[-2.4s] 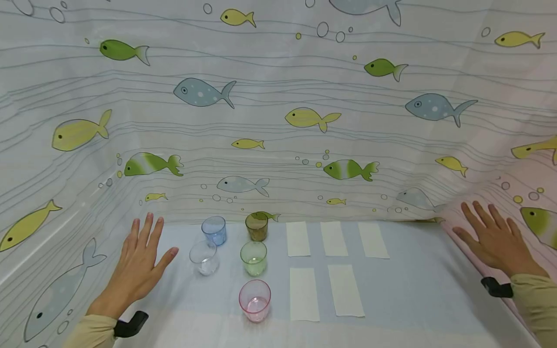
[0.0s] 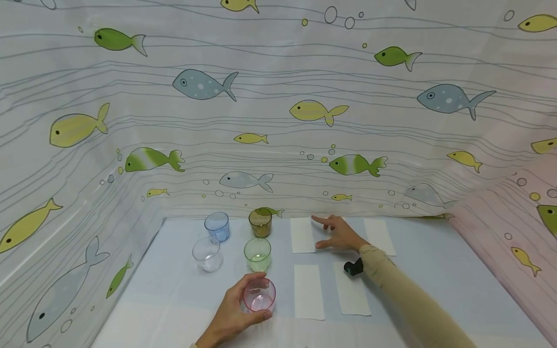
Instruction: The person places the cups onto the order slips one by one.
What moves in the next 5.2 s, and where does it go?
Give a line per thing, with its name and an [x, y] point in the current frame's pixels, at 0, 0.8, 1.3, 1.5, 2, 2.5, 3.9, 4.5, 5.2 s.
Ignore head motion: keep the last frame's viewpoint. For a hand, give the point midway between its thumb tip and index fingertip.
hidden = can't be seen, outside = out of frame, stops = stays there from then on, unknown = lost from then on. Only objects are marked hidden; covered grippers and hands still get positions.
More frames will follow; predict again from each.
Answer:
pink translucent cup: [259, 297] [260, 296] [259, 296] [259, 296] [263, 276] [268, 218] [299, 221] [301, 225] [303, 226]
left hand: [263, 296] [261, 297] [261, 298] [261, 297] [265, 277] [269, 220] [297, 219] [297, 224] [300, 225]

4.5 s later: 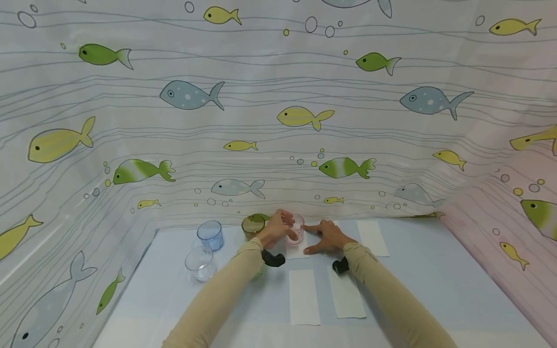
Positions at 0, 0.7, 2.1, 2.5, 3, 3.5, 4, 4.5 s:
light green translucent cup: [259, 274] [259, 274] [259, 274] [259, 274] [259, 274] [253, 263] stops
left hand: [290, 228] [293, 229] [273, 233] [261, 243] [253, 252] [249, 256] [250, 260] [250, 261]

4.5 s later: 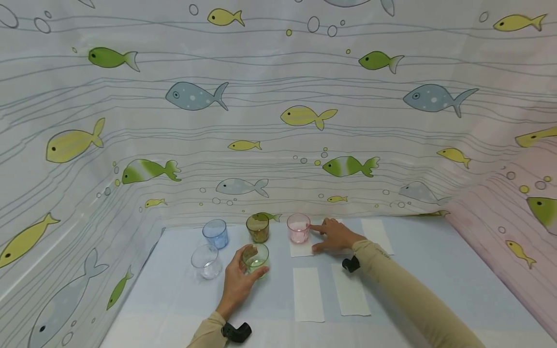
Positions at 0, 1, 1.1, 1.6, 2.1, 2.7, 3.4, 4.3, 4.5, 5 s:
light green translucent cup: [256, 258] [256, 259] [255, 259] [257, 259] [265, 258] [292, 217] [318, 193] [342, 216] [344, 220] [339, 228]
left hand: [255, 258] [254, 259] [254, 259] [255, 260] [264, 258] [292, 218] [317, 193] [341, 214] [343, 218] [337, 224]
right hand: [306, 239] [340, 236] stops

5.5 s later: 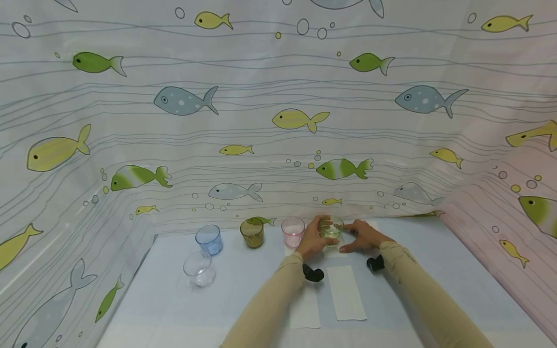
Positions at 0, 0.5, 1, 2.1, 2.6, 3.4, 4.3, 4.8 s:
left hand: [330, 230] [329, 231] [324, 222] [249, 207] [203, 229] [200, 258] [198, 263] [199, 264]
right hand: [337, 241] [336, 241] [337, 241] [337, 242] [337, 243] [338, 242] [338, 240] [360, 235]

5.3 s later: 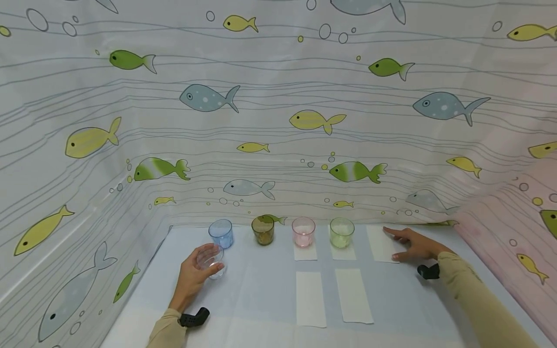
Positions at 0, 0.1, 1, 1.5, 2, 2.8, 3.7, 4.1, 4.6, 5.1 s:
clear colourless cup: [210, 260] [210, 260] [214, 261] [236, 239] [289, 204] [342, 194] [387, 222] [387, 228] [386, 233] [385, 234]
left hand: [212, 256] [212, 257] [214, 257] [238, 237] [290, 207] [344, 196] [388, 221] [387, 224] stops

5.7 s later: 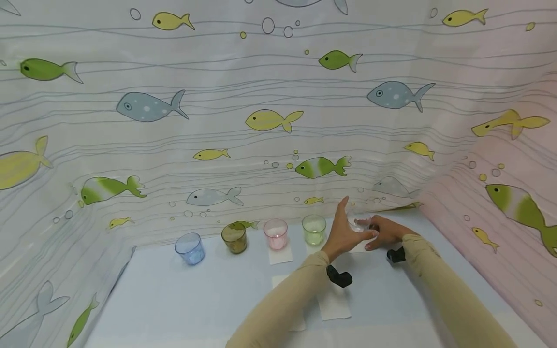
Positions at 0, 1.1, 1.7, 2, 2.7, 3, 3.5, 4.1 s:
left hand: [357, 213] [233, 212] [184, 238] [180, 242] [183, 245] stops
right hand: [357, 236] [359, 237] [358, 238] [358, 238] [361, 239] [366, 241] [355, 266] [290, 296]

